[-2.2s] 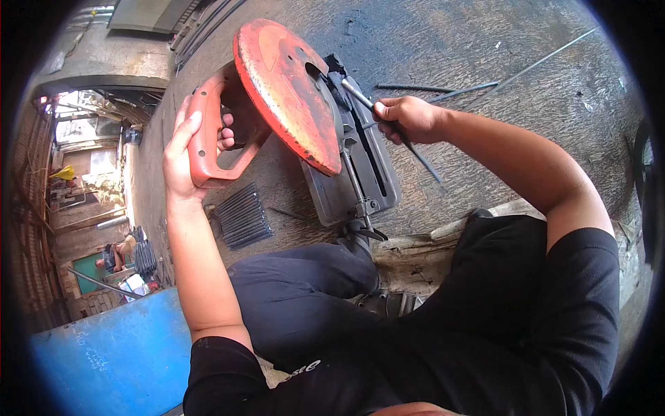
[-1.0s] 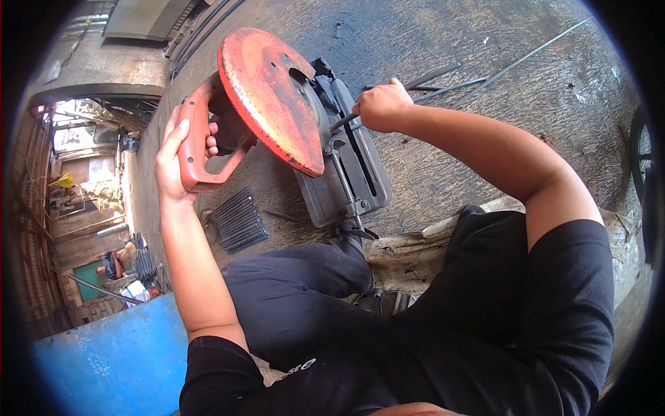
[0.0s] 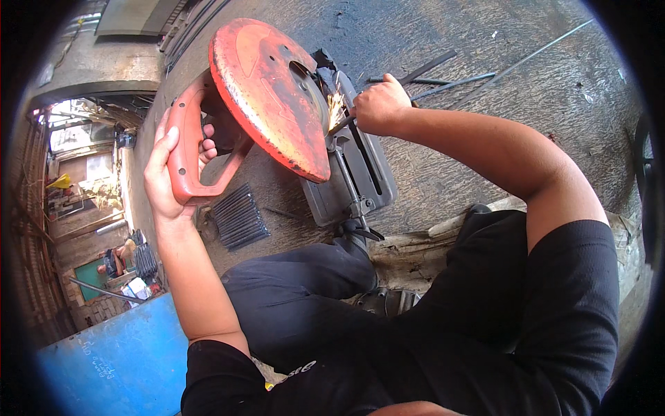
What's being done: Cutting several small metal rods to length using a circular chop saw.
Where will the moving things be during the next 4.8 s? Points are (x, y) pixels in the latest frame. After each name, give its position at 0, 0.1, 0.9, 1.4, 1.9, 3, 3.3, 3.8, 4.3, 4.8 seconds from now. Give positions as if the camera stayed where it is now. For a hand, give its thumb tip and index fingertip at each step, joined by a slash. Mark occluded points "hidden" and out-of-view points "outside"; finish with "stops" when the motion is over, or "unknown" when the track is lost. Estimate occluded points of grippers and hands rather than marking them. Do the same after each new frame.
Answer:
short dark metal rod: (391, 88) (392, 89) (391, 87) (392, 89) (393, 89) (393, 90) (390, 104) (395, 111) (393, 115) (391, 109)

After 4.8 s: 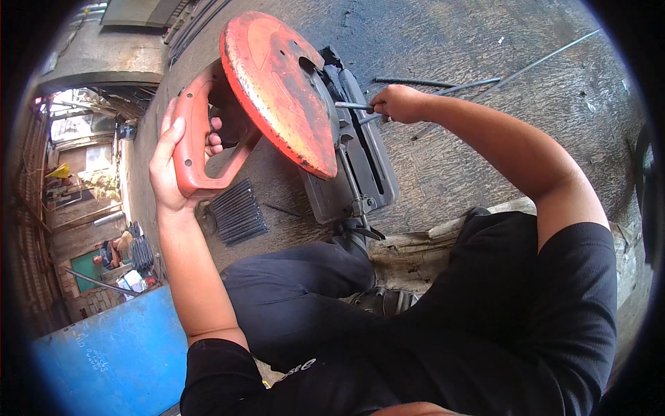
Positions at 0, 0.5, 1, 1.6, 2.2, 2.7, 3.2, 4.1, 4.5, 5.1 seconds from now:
chop saw head with red guard and handle: (275, 97) (275, 97) (275, 97) (275, 97) (274, 97) (274, 97) (279, 100) (288, 106) stops
short dark metal rod: (396, 109) (407, 93) (408, 100) (395, 104) (401, 102) (401, 102) (402, 102) (413, 98) (406, 105) (405, 105)

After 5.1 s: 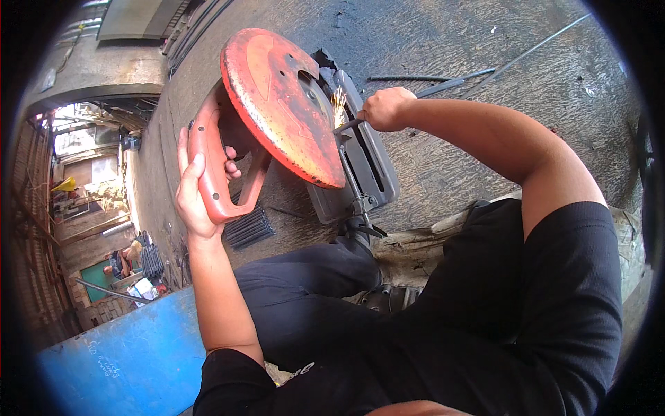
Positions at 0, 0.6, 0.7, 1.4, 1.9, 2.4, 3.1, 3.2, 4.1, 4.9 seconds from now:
left hand: (196, 154)/(192, 128) (193, 156)/(200, 127) (193, 156)/(200, 126) (195, 156)/(201, 126) (194, 157)/(200, 127) (195, 156)/(203, 127) stops

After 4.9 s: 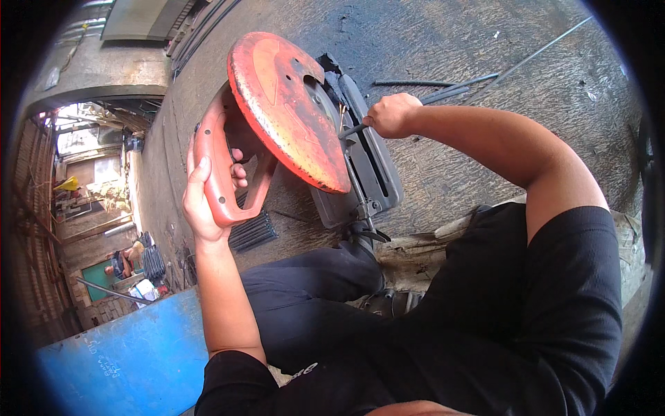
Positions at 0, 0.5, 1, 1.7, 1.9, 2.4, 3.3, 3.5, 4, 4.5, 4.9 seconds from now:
chop saw head with red guard and handle: (285, 113) (283, 113) (274, 121) (132, 395) stops
short dark metal rod: (402, 108) (401, 109) (417, 100) (243, 311) (226, 298) (221, 317) (227, 335) (228, 333) (226, 332) (227, 293) (292, 208)
left hand: (201, 160)/(213, 134) (201, 159)/(211, 132) (213, 153)/(207, 127) (185, 307)/(197, 274) (178, 296)/(187, 275) (172, 315)/(178, 294) (178, 348)/(191, 339) (182, 343)/(188, 327) (174, 335)/(178, 314) (156, 267)/(167, 249) (183, 151)/(207, 125)
right hand: (369, 122)/(380, 123) (367, 123)/(379, 125) (382, 108)/(395, 110) (210, 272)/(232, 281) (243, 302)/(250, 287) (250, 329)/(255, 312) (260, 341)/(262, 317) (260, 341)/(262, 319) (257, 337)/(259, 324) (223, 281)/(231, 275) (269, 161)/(269, 162)

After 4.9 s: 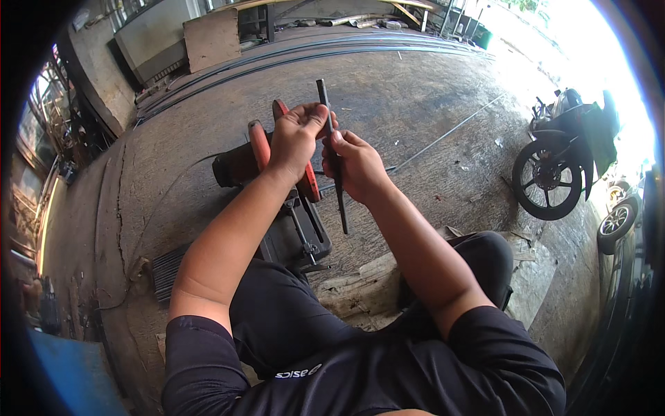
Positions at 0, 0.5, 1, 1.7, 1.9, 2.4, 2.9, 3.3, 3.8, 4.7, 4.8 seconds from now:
chop saw head with red guard and handle: (285, 146) (285, 146) (299, 148) stops
short dark metal rod: (335, 157) (338, 207) (324, 227) (323, 230) (322, 229) (322, 228) (322, 225) (321, 225) (320, 227) stops
left hand: (320, 108)/(326, 109) (257, 119)/(241, 113) (260, 135)/(246, 135) stops
right hand: (335, 134)/(327, 139) (333, 193)/(332, 199) (315, 212)/(315, 219) (312, 212)/(314, 218) (310, 212)/(314, 217) (309, 211)/(313, 216) (309, 212)/(314, 216) (307, 216)/(313, 215) (305, 217)/(311, 215) (310, 214)/(312, 220) (310, 214)/(311, 219)

